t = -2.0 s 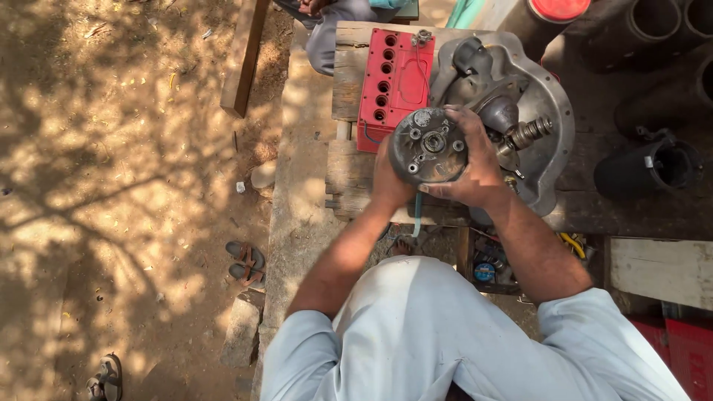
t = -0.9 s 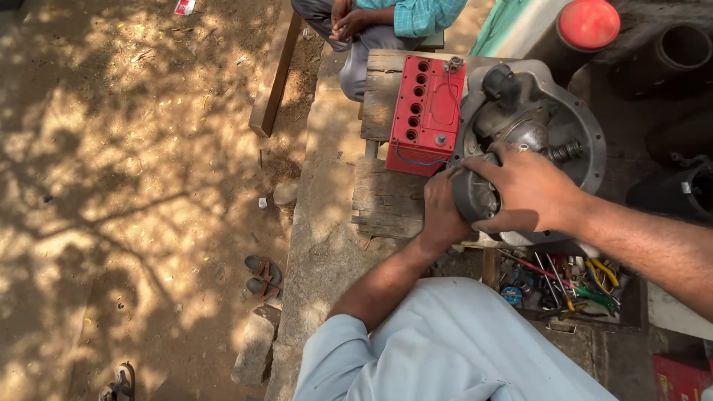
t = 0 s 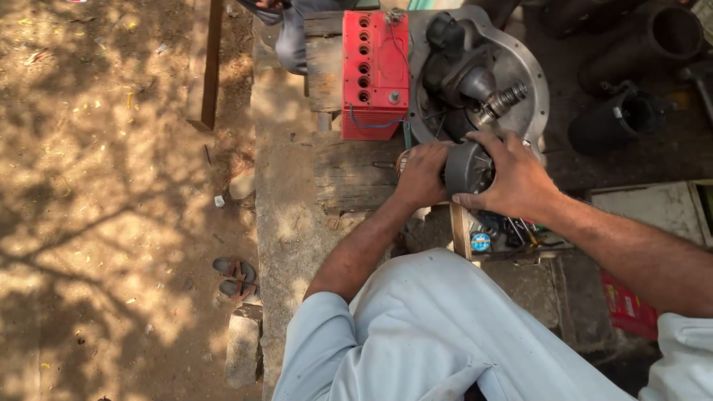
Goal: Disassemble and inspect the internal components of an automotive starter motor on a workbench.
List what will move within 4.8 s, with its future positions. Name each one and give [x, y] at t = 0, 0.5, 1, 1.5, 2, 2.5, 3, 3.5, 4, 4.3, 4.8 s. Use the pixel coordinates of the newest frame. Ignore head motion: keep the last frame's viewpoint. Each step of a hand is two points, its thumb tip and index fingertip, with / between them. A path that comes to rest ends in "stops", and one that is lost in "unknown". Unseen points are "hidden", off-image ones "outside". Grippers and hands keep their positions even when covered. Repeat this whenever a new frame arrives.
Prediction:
round dark metal end cap: [468, 170] [627, 208] [622, 134] [569, 114] [569, 130] [569, 130] hidden hidden hidden hidden hidden
starter armature with shaft and copper windings: [408, 164] [450, 172] [386, 161] [382, 198] [335, 243] [321, 243] [363, 200] [371, 192] [376, 188] [382, 171] [383, 175]
round metal bearing plate: [481, 118] [481, 118] [481, 118] [481, 118] [494, 134] [507, 151] [485, 194] [410, 185] [398, 162] [378, 170] [376, 170]
left hand: [457, 186]/[456, 147] [455, 189]/[454, 150] [407, 166]/[378, 140] [402, 199]/[358, 184] [308, 254]/[308, 243] [287, 254]/[298, 238] [329, 190]/[363, 184] [344, 184]/[375, 179] [353, 184]/[364, 193] [391, 192]/[353, 154] [393, 192]/[370, 158]
right hand: [461, 204]/[471, 135] [611, 225]/[662, 175] [606, 140]/[654, 106] [550, 116]/[582, 96] [516, 183]/[526, 161] [521, 161]/[532, 167] [507, 205]/[496, 198] [442, 179]/[431, 174] [429, 156]/[420, 158] [404, 162]/[398, 168] [391, 174]/[395, 138]

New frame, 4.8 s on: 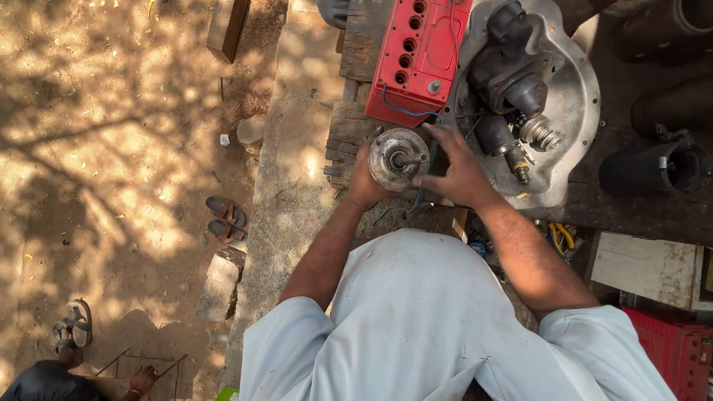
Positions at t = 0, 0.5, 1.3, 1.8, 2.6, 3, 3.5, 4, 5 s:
left hand: [408, 181]/[391, 139] [404, 170]/[379, 132] [407, 179]/[381, 132] [409, 176]/[388, 136] [409, 175]/[386, 135] [404, 166]/[391, 135] [408, 174]/[392, 137] stops
right hand: [416, 169]/[428, 128] [385, 192]/[411, 119] [391, 201]/[407, 125] [390, 198]/[400, 131] [389, 199]/[404, 124] stops

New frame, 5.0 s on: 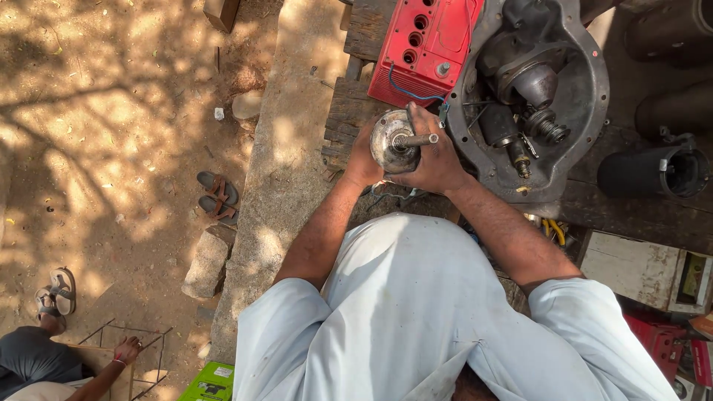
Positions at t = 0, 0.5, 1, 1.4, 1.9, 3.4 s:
starter armature with shaft and copper windings: [400, 141] [401, 144] [404, 140] [399, 150] [385, 144] [361, 167]
round metal bearing plate: [394, 141] [399, 144] [454, 143] [577, 167] [564, 155] [661, 153]
left hand: [408, 155]/[398, 118] [408, 157]/[400, 121] [407, 157]/[401, 118] [411, 173]/[404, 124] [400, 167]/[383, 116] [336, 179]/[335, 151]
right hand: [386, 183]/[414, 105] [387, 183]/[416, 105] [399, 184]/[434, 105] [451, 218]/[544, 131] [501, 172]/[569, 125] [458, 239]/[448, 202]

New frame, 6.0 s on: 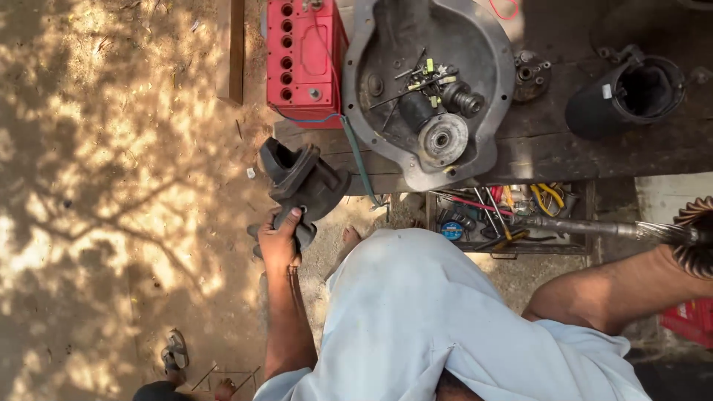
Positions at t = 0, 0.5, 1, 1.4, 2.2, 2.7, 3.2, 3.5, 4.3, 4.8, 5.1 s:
starter armature with shaft and copper windings: hidden hidden [648, 269] [607, 189] [445, 159] [484, 161] [515, 172] [509, 170] [508, 174] [500, 176] [486, 175]
dark cast starter nose housing: [301, 185] [362, 181] [308, 143] [294, 134] [349, 165] [403, 187] [410, 186] [421, 185] [428, 189] [419, 190] [413, 189]
left hand: [298, 210]/[291, 209] [335, 199]/[349, 191] [296, 168]/[316, 163] [287, 168]/[308, 162] [360, 198]/[388, 183] [426, 216]/[439, 205] [438, 216]/[439, 210] [452, 221]/[455, 223] [457, 221]/[462, 218] [445, 222]/[453, 209] [438, 217]/[445, 204]

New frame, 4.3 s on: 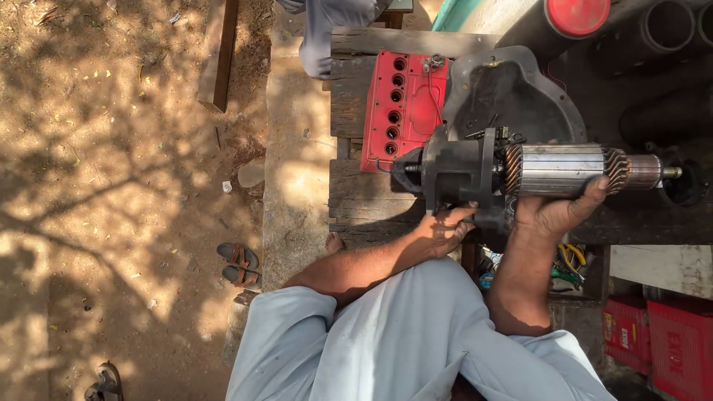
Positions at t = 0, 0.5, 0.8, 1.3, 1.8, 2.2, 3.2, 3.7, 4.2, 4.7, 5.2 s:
starter armature with shaft and copper windings: [560, 170] [552, 172] [546, 169] [542, 174] [539, 173] [538, 172] [534, 178] [544, 171] [550, 155] [542, 160] [538, 159]
dark cast starter nose housing: [450, 174] [447, 175] [446, 173] [447, 172] [450, 168] [443, 165] [448, 167] [453, 159] [458, 142] [452, 156] [454, 154]
left hand: [473, 208]/[473, 204] [468, 208]/[469, 195] [465, 203]/[466, 190] [465, 202]/[462, 194] [462, 201]/[460, 186] [457, 197]/[456, 180] [459, 202]/[456, 175] [464, 196]/[464, 172] [467, 187]/[463, 154] [456, 194]/[450, 158] [459, 190]/[453, 157]
right hand: [605, 183]/[591, 150] [613, 176]/[590, 149] [609, 180]/[575, 154] [594, 177]/[569, 155] [591, 176]/[558, 157] [593, 177]/[563, 151] [584, 176]/[545, 154] [594, 171]/[560, 147] [603, 158]/[561, 132] [596, 158]/[558, 135] [594, 157]/[563, 143]

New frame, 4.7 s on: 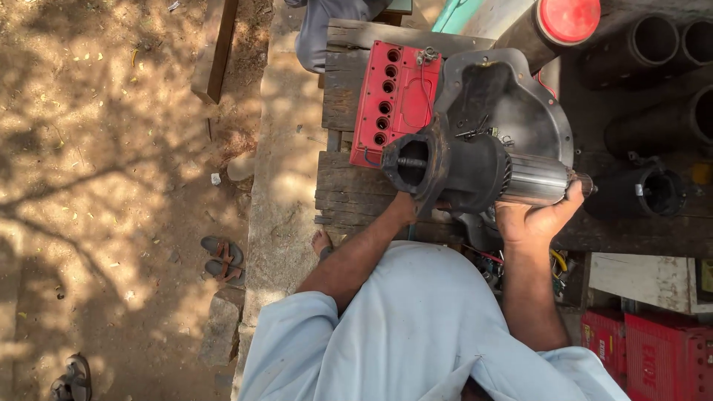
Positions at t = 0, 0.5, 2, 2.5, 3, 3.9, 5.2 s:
starter armature with shaft and copper windings: [535, 180] [531, 180] [537, 176] [537, 175] [531, 177] [524, 176] [591, 221]
dark cast starter nose housing: [448, 169] [450, 167] [456, 163] [456, 163] [449, 163] [429, 158] [246, 154]
left hand: [449, 207]/[445, 171] [452, 203]/[448, 171] [457, 199]/[452, 161] [454, 197]/[448, 161] [455, 202]/[450, 165] [435, 197]/[438, 169] [266, 183]/[287, 159]
right hand: [585, 183]/[551, 159] [583, 182]/[556, 167] [582, 176]/[544, 157] [582, 176]/[547, 155] [579, 179]/[546, 160] [579, 182]/[541, 161] [652, 250]/[627, 214]

